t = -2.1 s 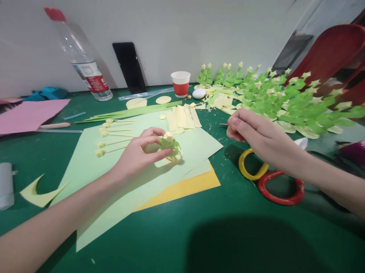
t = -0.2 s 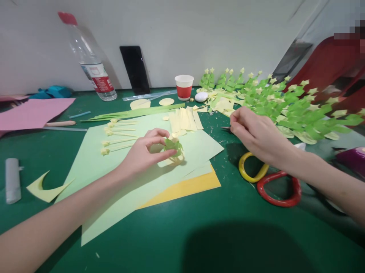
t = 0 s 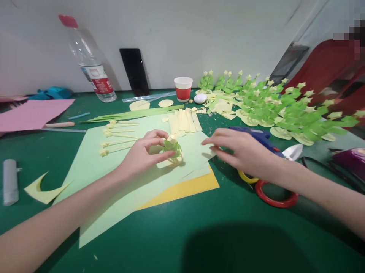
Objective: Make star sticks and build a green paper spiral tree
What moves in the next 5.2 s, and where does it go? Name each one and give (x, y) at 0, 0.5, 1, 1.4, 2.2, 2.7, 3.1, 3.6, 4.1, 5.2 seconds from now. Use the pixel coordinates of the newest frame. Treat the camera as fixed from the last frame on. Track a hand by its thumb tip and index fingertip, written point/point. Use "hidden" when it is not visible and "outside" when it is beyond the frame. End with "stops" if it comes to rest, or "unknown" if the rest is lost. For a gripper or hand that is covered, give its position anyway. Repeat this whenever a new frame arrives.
right hand: (212, 147)/(206, 152) (210, 158)/(201, 160) (198, 158)/(198, 162) (187, 153)/(191, 162) (206, 139)/(208, 146) (222, 133)/(215, 140) (211, 148)/(211, 154) (221, 125)/(222, 129) (224, 115)/(235, 121) unknown

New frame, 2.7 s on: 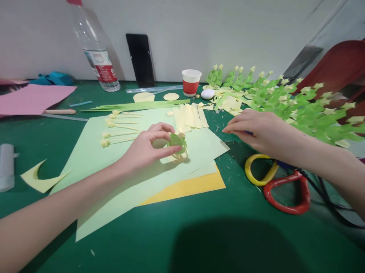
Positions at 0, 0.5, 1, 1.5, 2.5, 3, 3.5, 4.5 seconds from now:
right hand: (233, 131)/(223, 138) (218, 146)/(217, 152) (232, 123)/(233, 127) (237, 111)/(248, 118) unknown

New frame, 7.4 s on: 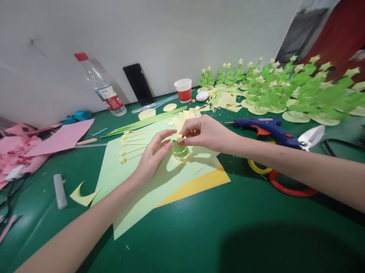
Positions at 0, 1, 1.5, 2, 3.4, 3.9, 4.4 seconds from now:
left hand: (174, 142)/(177, 134) (170, 141)/(179, 135) (179, 153)/(179, 138) (182, 150)/(178, 153) (182, 152)/(179, 156) (181, 151)/(176, 158) (179, 147)/(173, 159)
right hand: (177, 146)/(179, 145) (177, 146)/(181, 147) (179, 146)/(179, 148) (179, 146)/(181, 150) (206, 151)/(201, 153) (208, 179)/(201, 173) (206, 181)/(201, 172)

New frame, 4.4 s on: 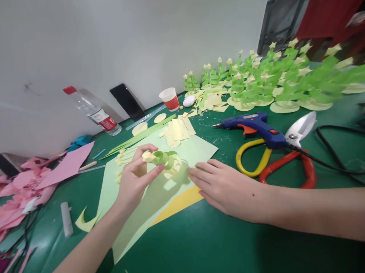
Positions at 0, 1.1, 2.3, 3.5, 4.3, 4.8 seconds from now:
green paper spiral tree with yellow star: (164, 160) (171, 161) (171, 161) (168, 160) (169, 163) (171, 160)
left hand: (163, 164)/(157, 178) (171, 164)/(171, 169) (171, 164)/(171, 171) (170, 163)/(165, 160) (169, 164)/(164, 164) (168, 166)/(164, 166)
right hand: (198, 192)/(193, 183) (198, 191)/(193, 182) (199, 192)/(192, 182) (198, 191)/(192, 181) (176, 154)/(171, 148) (168, 149)/(171, 151)

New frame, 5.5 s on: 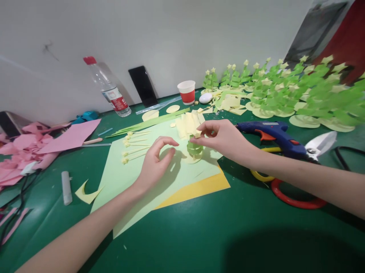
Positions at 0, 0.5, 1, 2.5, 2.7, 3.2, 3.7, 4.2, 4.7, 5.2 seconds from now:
left hand: (173, 149)/(178, 150) (182, 169)/(192, 166) (183, 170)/(193, 165) (194, 144)/(191, 144) (193, 144)/(189, 145) (192, 144)/(188, 146) (192, 142)/(183, 151) (193, 143)/(189, 147) stops
right hand: (185, 141)/(198, 141) (183, 144)/(190, 144) (185, 144)/(193, 144) (192, 142)/(190, 141) (193, 140)/(190, 141) (216, 163)/(205, 162) (225, 173)/(202, 160) (222, 170)/(200, 159) (219, 168)/(202, 161) (195, 161)/(192, 163)

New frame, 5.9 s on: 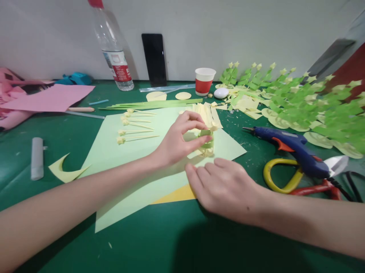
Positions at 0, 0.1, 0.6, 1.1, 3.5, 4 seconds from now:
right hand: (201, 171)/(196, 171) (203, 196)/(191, 186) (254, 114)/(258, 124) (272, 96)/(258, 92) outside outside

